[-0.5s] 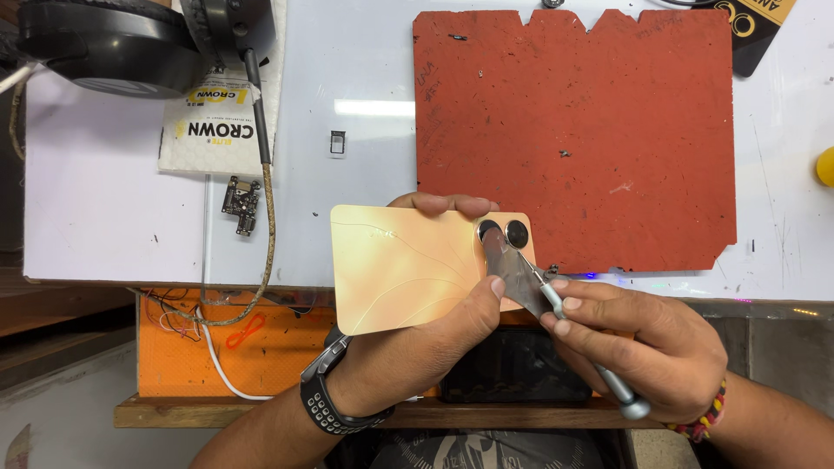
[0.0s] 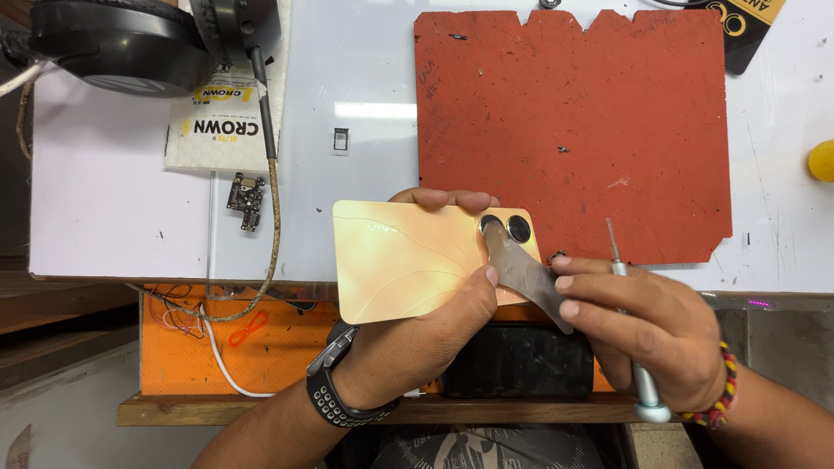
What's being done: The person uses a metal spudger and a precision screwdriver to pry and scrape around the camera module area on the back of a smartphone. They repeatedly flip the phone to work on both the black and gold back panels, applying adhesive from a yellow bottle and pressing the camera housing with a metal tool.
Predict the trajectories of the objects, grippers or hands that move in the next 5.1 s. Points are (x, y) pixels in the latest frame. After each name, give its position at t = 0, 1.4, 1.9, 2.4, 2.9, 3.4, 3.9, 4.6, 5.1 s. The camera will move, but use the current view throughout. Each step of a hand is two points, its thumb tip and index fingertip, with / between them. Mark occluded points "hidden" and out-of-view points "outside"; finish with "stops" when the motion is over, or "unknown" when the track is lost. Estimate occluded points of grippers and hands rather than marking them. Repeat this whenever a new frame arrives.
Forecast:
gold smartphone: (434, 259) (450, 246) (453, 236) (450, 230) stops
flat metal spudger: (525, 275) (533, 258) (569, 253) (561, 247) (558, 249) (557, 237) (555, 241) (561, 245) (565, 252)
silver precision screwdriver: (633, 332) outside stops
left hand: (485, 278)/(454, 200) (478, 278)/(467, 181) (454, 263)/(440, 161) (425, 232)/(366, 158) (515, 285)/(500, 218) (513, 286)/(501, 226) (514, 283)/(501, 225) (527, 287)/(522, 231) (529, 280)/(512, 226)
right hand: (571, 311)/(571, 296) (558, 305)/(534, 261) (580, 295)/(556, 257) (579, 287)/(551, 250) (588, 287)/(554, 254) (593, 274)/(560, 247) (577, 277)/(549, 244) (553, 281)/(542, 243) (580, 303)/(574, 223)

